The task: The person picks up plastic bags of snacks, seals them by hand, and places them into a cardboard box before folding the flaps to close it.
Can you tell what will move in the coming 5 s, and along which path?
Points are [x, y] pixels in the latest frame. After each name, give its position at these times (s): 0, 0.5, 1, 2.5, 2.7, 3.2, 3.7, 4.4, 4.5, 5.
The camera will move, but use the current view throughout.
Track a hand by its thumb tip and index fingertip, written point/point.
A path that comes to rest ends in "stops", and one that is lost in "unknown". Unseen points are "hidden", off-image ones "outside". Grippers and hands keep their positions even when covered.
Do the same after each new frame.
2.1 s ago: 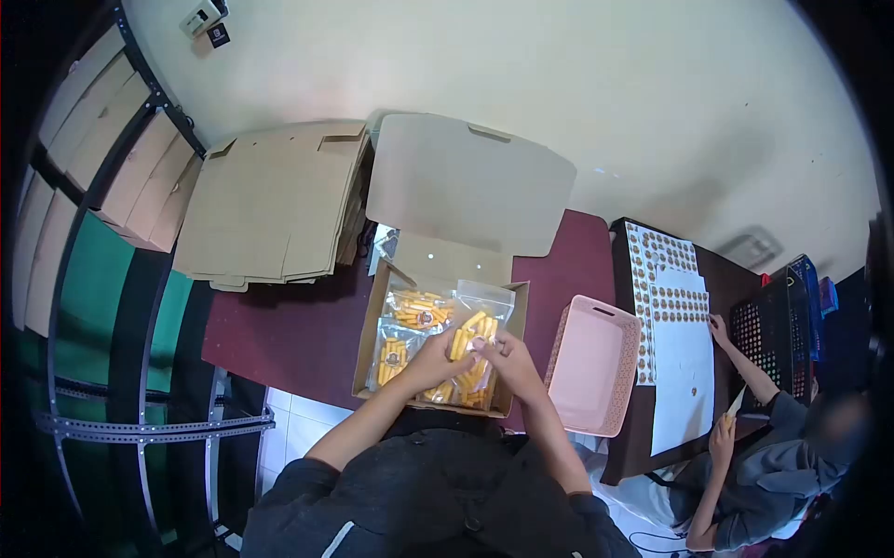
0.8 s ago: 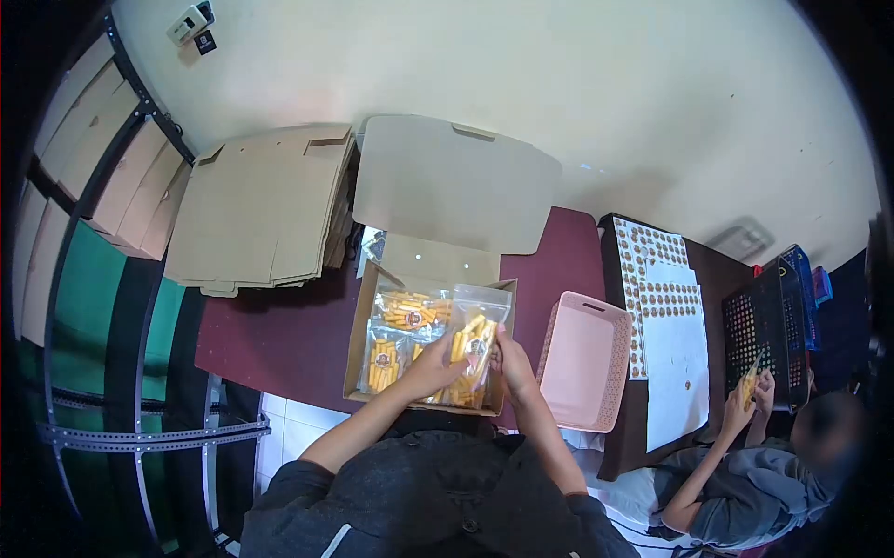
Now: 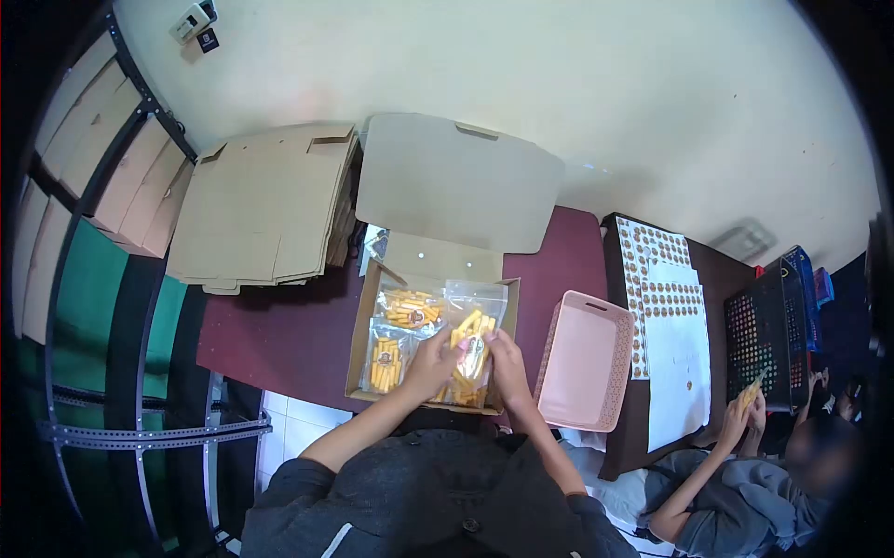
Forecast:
clear zip bag of yellow snack sticks: [472, 332] [471, 337] [471, 336] [466, 335] [467, 335] [464, 334] [462, 333] [468, 339] [470, 342] [467, 354]
left hand: [463, 341]/[463, 330] [463, 343]/[462, 338] [464, 343]/[464, 335] [459, 338]/[462, 329] [460, 337]/[463, 329] [459, 335]/[462, 332] [454, 336]/[455, 329] [462, 341]/[463, 335] [463, 346]/[464, 337] [473, 357]/[472, 339]
right hand: [487, 336]/[479, 332] [484, 342]/[471, 339] [482, 341]/[475, 332] [491, 348]/[495, 346] [501, 339]/[496, 333] [545, 347]/[547, 334] [547, 338]/[550, 330] [484, 347]/[480, 339] [485, 342]/[483, 334] [492, 344]/[488, 345]

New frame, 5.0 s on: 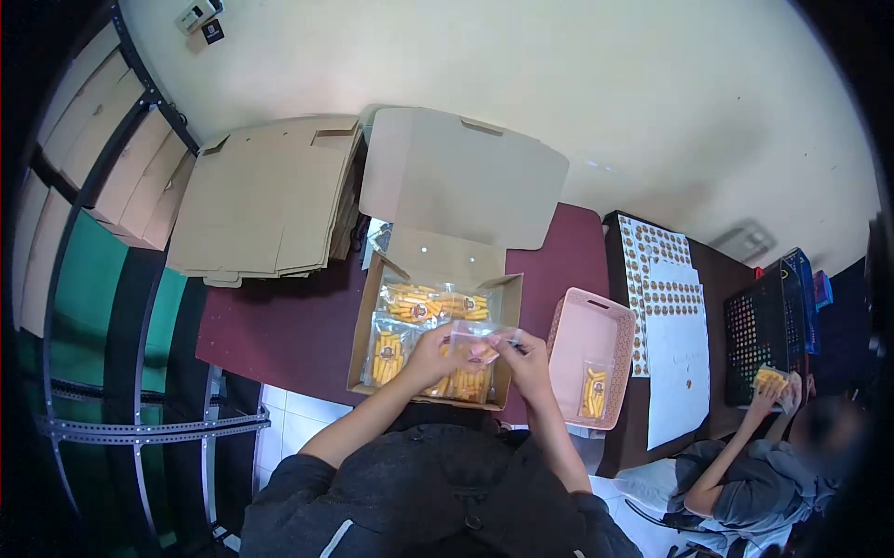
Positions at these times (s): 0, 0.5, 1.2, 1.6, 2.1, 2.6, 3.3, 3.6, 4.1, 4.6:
clear zip bag of yellow snack sticks: [471, 349] [459, 350] [472, 366] [470, 372] [501, 336] [490, 325] [461, 338] stops
left hand: [478, 351]/[477, 334] [441, 320]/[449, 340] [475, 352]/[478, 339] [466, 345]/[468, 344] [487, 396]/[491, 326] [463, 345]/[473, 320] [349, 262]/[357, 259] [367, 254]/[372, 255] [382, 261]/[390, 256] [378, 242]/[385, 238]
right hand: [497, 338]/[492, 340] [475, 362]/[467, 358] [483, 342]/[489, 332] [495, 341]/[495, 345] [558, 317]/[546, 325] [546, 311]/[541, 306] [533, 306]/[530, 302] [525, 285]/[512, 285] [511, 280]/[498, 280] [520, 264]/[521, 250]

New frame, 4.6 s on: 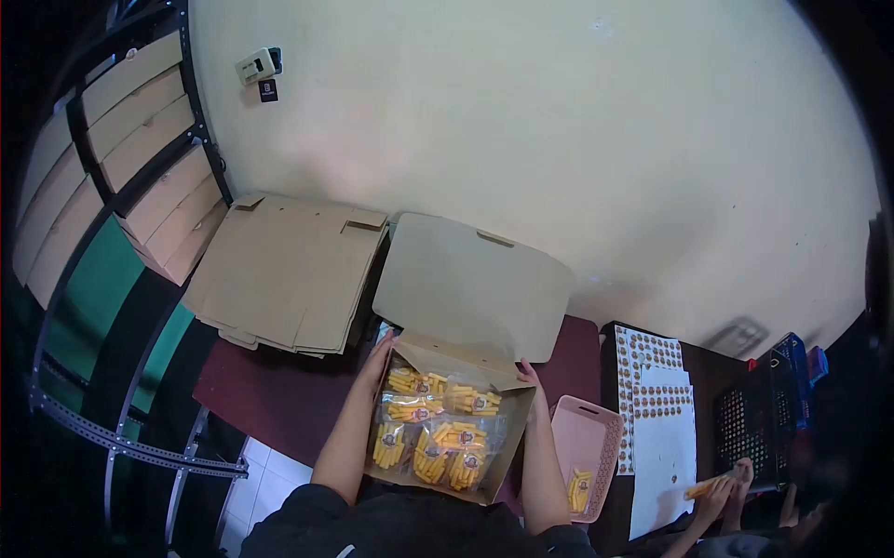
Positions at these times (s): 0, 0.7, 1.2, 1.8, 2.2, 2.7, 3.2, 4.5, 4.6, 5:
brown cardboard box with hinged lid: [451, 370] [458, 372] [455, 391] [462, 387] [451, 423] [454, 427] [453, 422] [453, 382] stops
left hand: [392, 337]/[398, 333] [398, 345]/[398, 328] [373, 322]/[396, 327] [389, 353]/[386, 342] [387, 381]/[390, 370] [365, 384]/[374, 375] [397, 409]/[391, 386] [377, 392]/[389, 386] [373, 390]/[388, 386] [375, 397]/[377, 396]
right hand: [520, 372]/[521, 358] [519, 385]/[521, 373] [557, 366]/[535, 366] [548, 392]/[548, 384] [510, 443]/[521, 427] [551, 433]/[537, 427] [501, 443]/[503, 442] [451, 451]/[451, 429] [452, 451]/[451, 429] [462, 442]/[459, 424]

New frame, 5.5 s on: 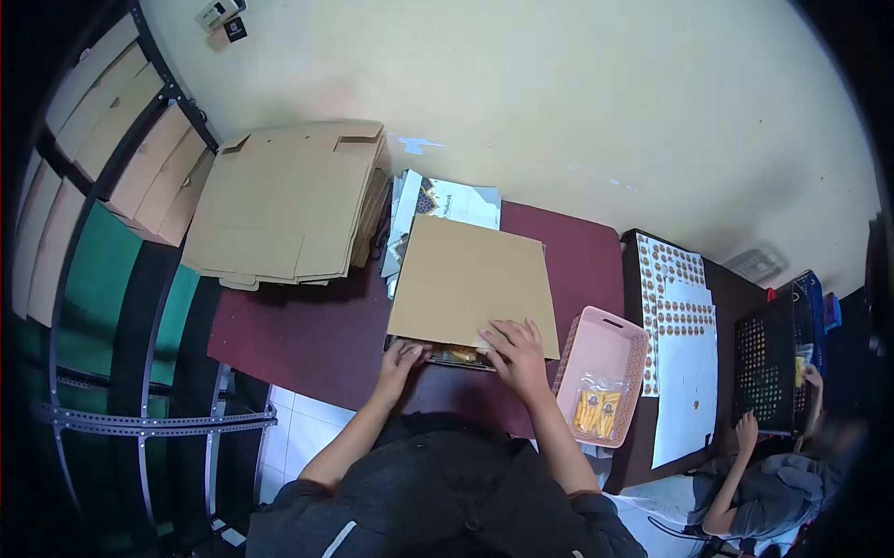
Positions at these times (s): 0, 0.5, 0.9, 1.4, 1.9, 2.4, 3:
left hand: [416, 347]/[423, 344] [444, 354]/[443, 346] [447, 367]/[445, 364] [436, 361]/[437, 361] [428, 358]/[432, 364] [440, 371]/[441, 363] [429, 368]/[436, 363]
right hand: [488, 353]/[485, 332] [482, 362]/[483, 338] [474, 369]/[474, 343] stops

